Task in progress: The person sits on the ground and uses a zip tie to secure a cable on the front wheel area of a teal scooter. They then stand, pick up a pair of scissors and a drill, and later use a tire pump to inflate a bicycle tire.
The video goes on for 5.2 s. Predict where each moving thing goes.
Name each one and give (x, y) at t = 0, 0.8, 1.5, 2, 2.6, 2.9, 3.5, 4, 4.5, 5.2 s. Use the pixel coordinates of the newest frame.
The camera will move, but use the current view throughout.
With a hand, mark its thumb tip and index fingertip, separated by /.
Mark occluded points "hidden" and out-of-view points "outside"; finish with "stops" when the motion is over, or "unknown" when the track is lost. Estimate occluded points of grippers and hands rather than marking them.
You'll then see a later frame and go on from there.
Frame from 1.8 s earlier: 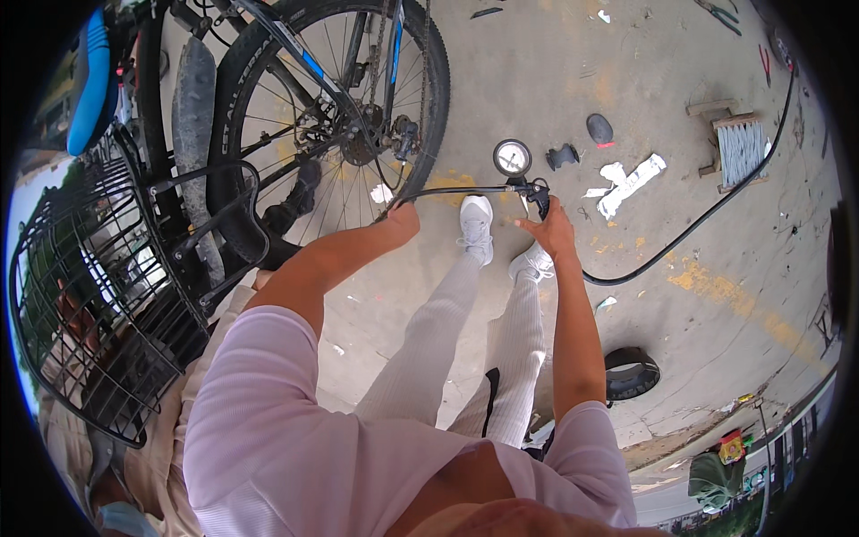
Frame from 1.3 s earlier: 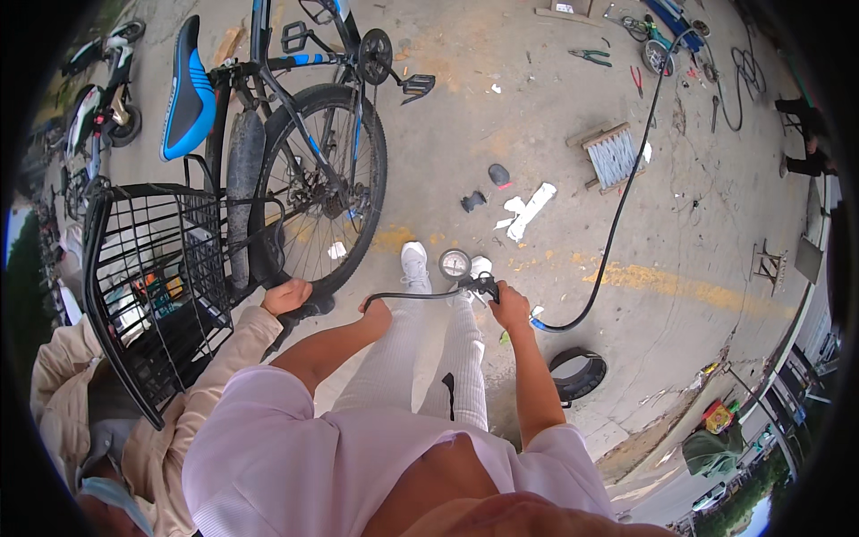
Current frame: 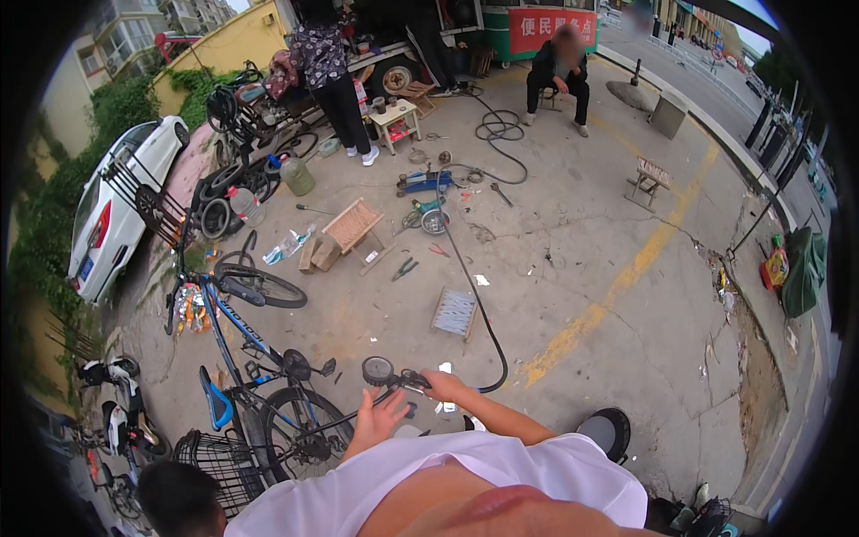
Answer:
tire inflator with pressure gauge and black hose: (400, 380) (405, 264) (327, 281) (336, 422) (385, 224) (408, 164) (500, 206) (543, 179) (539, 206) (616, 200)
left hand: (364, 388)/(386, 386) (373, 262)/(382, 259) (293, 322)/(302, 308) (325, 430)/(312, 410) (374, 328)/(377, 317) (380, 257)/(385, 245) (454, 224)/(467, 218) (478, 208)/(493, 209) (538, 169)/(537, 188) (635, 177)/(622, 193)
right hand: (427, 390)/(425, 378) (456, 279)/(458, 277) (421, 308)/(429, 332) (431, 288)/(425, 300) (441, 43)/(446, 49) (534, 4)/(539, 12) unknown

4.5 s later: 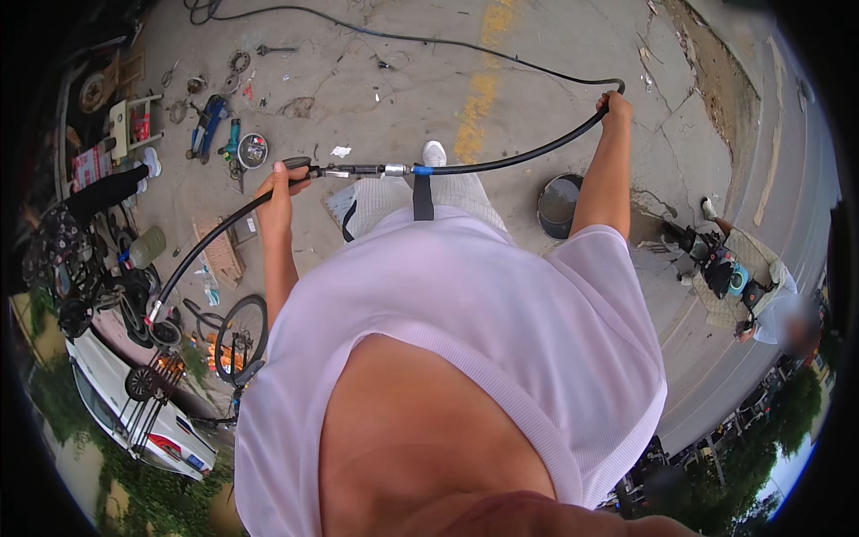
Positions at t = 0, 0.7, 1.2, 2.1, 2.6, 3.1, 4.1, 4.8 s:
tire inflator with pressure gauge and black hose: (326, 170) (428, 68) (437, 55) (499, 84) (408, 53) (290, 38) outside outside
left hand: (276, 163)/(302, 172) (442, 19)/(432, 54) (467, 9)/(446, 41) unknown
right hand: (607, 85)/(604, 88) (413, 91)/(431, 67) (425, 71)/(434, 58) (500, 90)/(524, 80) (410, 50)/(424, 29) (291, 35)/(300, 14) outside outside

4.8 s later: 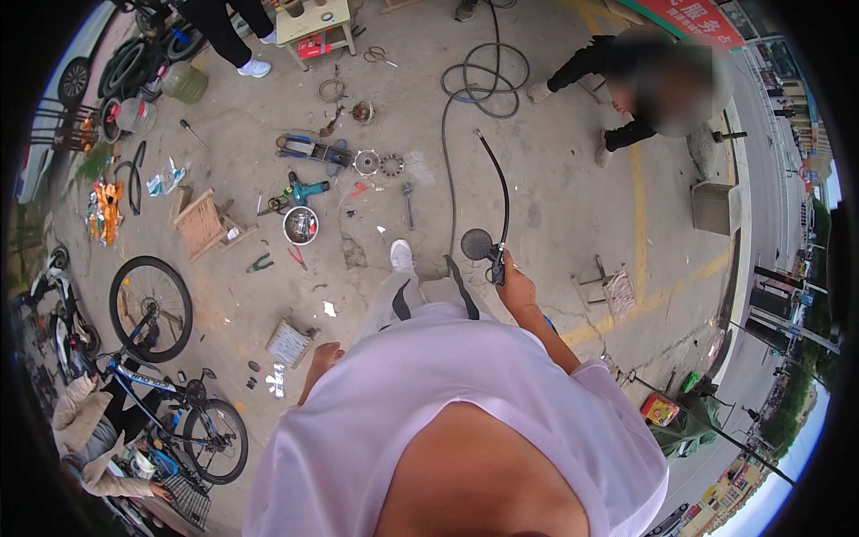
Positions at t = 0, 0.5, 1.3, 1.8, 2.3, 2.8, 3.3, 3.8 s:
tire inflator with pressure gauge and black hose: (494, 255) (523, 244) (584, 202) (598, 222) (596, 191) (597, 155) (596, 114) (602, 76)
left hand: (340, 338)/(342, 338) (318, 285)/(321, 284) (431, 233)/(428, 232) (439, 265)/(437, 267) (451, 250)/(449, 252) (446, 198)/(445, 202) (443, 160)/(442, 166) (475, 54)/(475, 57)
right hand: (503, 286)/(509, 252) (531, 270)/(535, 239) (592, 223)/(592, 197) (601, 240)/(601, 219) (596, 210)/(595, 195) (596, 170)/(596, 166) (593, 125)/(591, 122) (600, 84)/(597, 84)

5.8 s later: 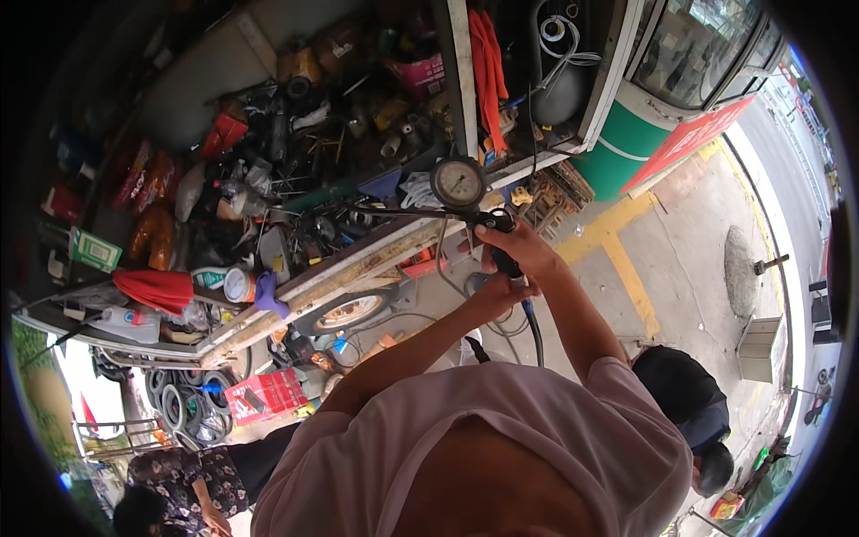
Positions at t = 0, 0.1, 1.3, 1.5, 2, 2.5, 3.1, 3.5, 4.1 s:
tire inflator with pressure gauge and black hose: (481, 215) (471, 196) hidden hidden hidden hidden hidden hidden hidden
left hand: (528, 298)/(526, 287) (524, 273)/(526, 268) (419, 30)/(425, 32) (437, 49)/(440, 50) (514, 269)/(521, 276) (509, 267)/(508, 269) (576, 297)/(574, 296) (634, 426)/(627, 424) (637, 522)/(631, 526)
right hand: (481, 230)/(472, 232) (471, 210)/(464, 209) (459, 389)/(462, 391) (436, 409)/(436, 412) (419, 407)/(418, 408) (462, 424)/(468, 419) (455, 488)/(460, 483) (546, 502)/(549, 498) unknown

